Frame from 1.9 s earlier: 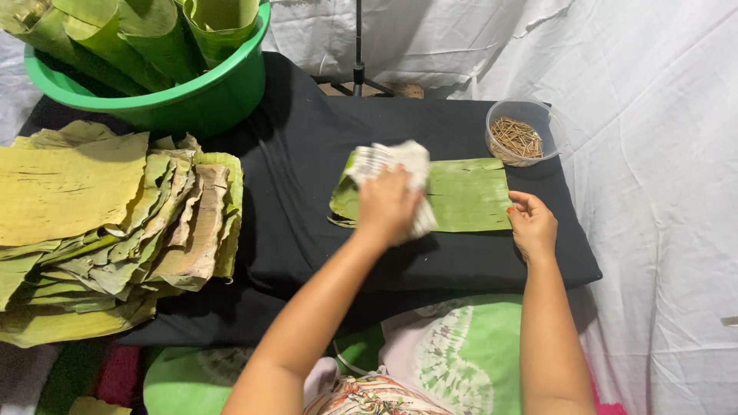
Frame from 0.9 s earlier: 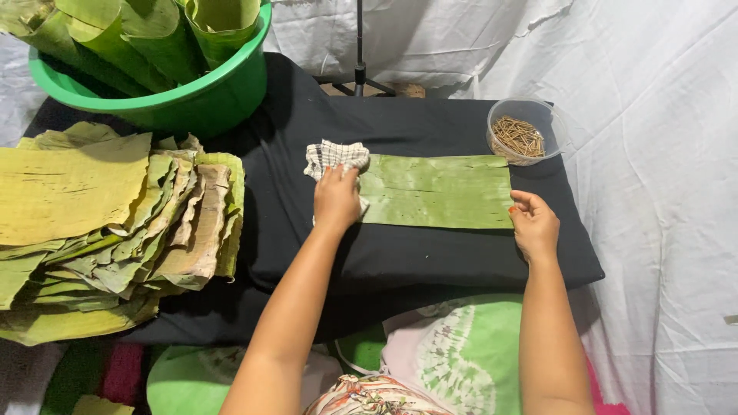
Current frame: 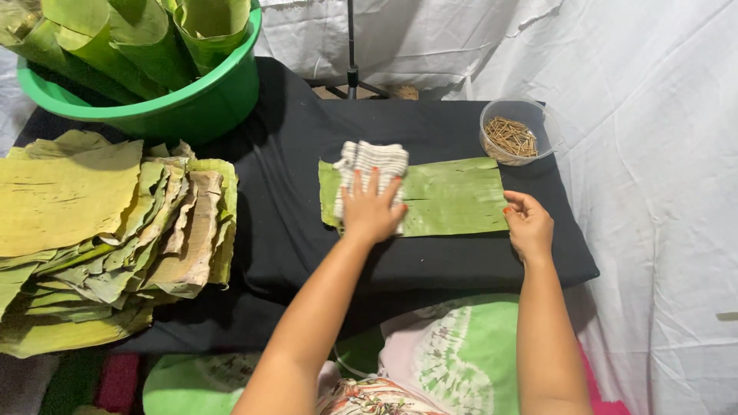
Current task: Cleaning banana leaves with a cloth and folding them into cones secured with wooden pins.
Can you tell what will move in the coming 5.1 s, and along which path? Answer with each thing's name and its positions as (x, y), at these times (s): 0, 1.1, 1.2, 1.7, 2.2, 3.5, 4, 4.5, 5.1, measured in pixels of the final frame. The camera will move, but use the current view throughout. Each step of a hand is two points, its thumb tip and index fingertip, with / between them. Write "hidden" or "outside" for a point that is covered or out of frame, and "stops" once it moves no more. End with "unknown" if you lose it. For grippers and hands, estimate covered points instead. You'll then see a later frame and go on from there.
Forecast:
green banana leaf strip: (415, 198) (415, 198) (415, 197) (414, 199) (414, 200) (414, 197) (405, 180) (400, 188) (399, 191)
white checkered cloth: (371, 181) (396, 191) (383, 189) (324, 178) (274, 178) stops
left hand: (406, 204)/(398, 178) (429, 222)/(422, 190) (417, 217)/(409, 187) (325, 196)/(333, 180) (299, 204)/(307, 182) (299, 185)/(305, 176) (309, 162)/(309, 160) (314, 167)/(312, 166) (317, 170)/(314, 162)
right hand: (505, 208)/(506, 193) (507, 209)/(508, 195) (506, 209)/(507, 196) (507, 211)/(503, 199) (512, 210)/(506, 200) (527, 196)/(524, 186) (503, 160)/(503, 155) (485, 181)/(493, 158) (479, 191)/(478, 180)

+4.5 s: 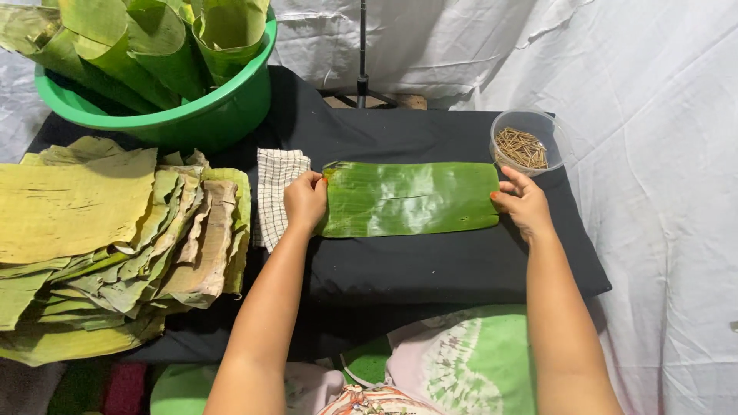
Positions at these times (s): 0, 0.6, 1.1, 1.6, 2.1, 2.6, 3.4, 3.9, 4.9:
white checkered cloth: (279, 194) (279, 194) (286, 192) (284, 194) (396, 192) (394, 192) (370, 177) (384, 195) (410, 195)
left hand: (324, 179)/(321, 178) (327, 182)/(323, 174) (286, 210)/(260, 177) (298, 213)/(269, 178) (404, 202)/(382, 164) (433, 215)/(425, 185) (389, 178)/(386, 163) (422, 214)/(413, 186) (443, 220)/(439, 191)
right hand: (495, 192)/(502, 169) (488, 202)/(487, 192) (484, 208)/(489, 191) stops

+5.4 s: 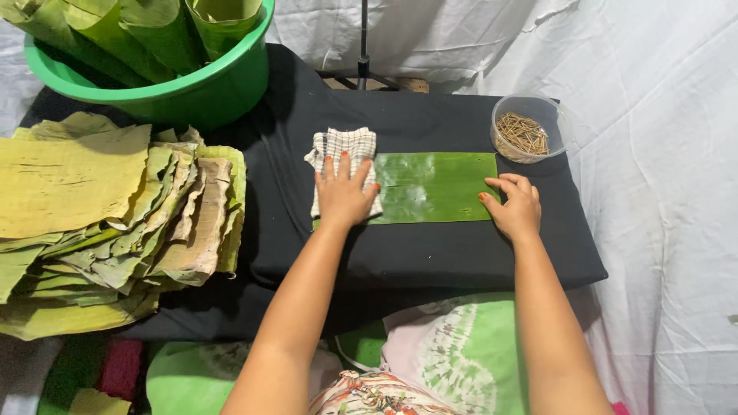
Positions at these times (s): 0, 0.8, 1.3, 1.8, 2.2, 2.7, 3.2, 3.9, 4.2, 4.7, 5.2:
white checkered cloth: (344, 168) (410, 187) (407, 182) (466, 179) (454, 162) (430, 174) (478, 166) (423, 175) (473, 182) (400, 181) (438, 180)
left hand: (378, 187)/(368, 161) (381, 179)/(372, 152) (336, 191)/(332, 170) stops
right hand: (482, 197)/(489, 182) (482, 197)/(489, 181) (389, 194)/(398, 169) (450, 194)/(452, 172) (465, 172)/(457, 155) (405, 183)/(408, 164) (481, 169)/(477, 157) (402, 187)/(407, 161) (463, 187)/(463, 168) (398, 185)/(399, 164) (418, 189)/(424, 163)

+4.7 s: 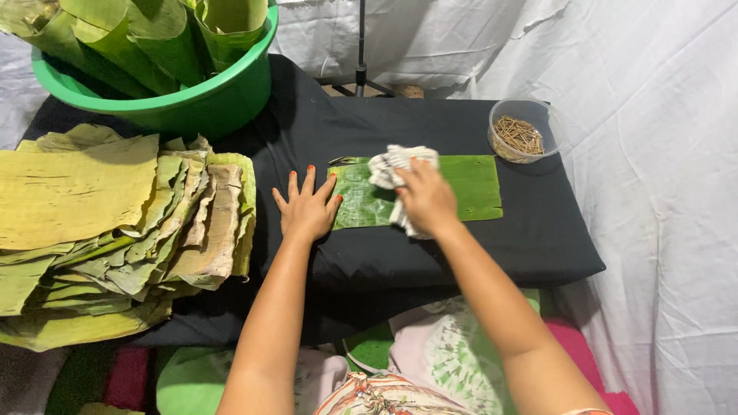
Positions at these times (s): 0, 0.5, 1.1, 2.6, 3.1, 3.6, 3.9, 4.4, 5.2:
white checkered cloth: (406, 184) (442, 183) (555, 207) (571, 229) stops
left hand: (340, 196)/(332, 175) (340, 197)/(332, 177) (340, 197)/(331, 175) (331, 213)/(330, 211) (327, 211)/(332, 210) (314, 207)/(321, 196) (311, 195)/(312, 181) (322, 169)/(321, 163) (331, 185)/(316, 164)
right hand: (402, 189)/(402, 169) (422, 192)/(426, 167) (549, 209)/(549, 190) (486, 229)/(494, 199) (497, 215)/(492, 198) (518, 192)/(513, 184) (531, 179)/(531, 173) (506, 169)/(508, 164) (494, 182)/(498, 168)

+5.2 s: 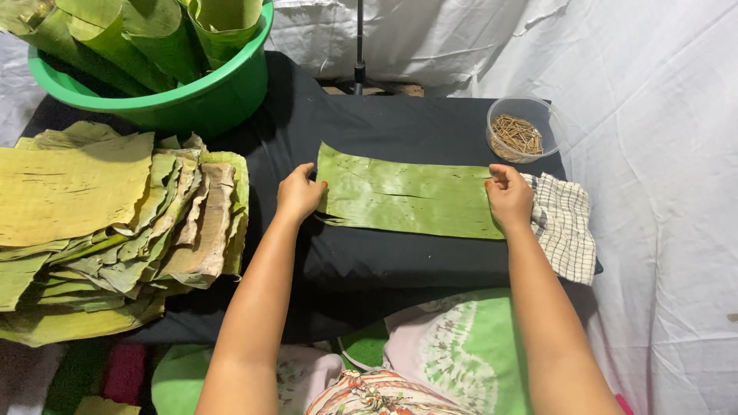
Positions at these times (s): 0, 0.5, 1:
left hand: (324, 183)/(310, 162) (319, 194)/(305, 179) (328, 202)/(320, 190)

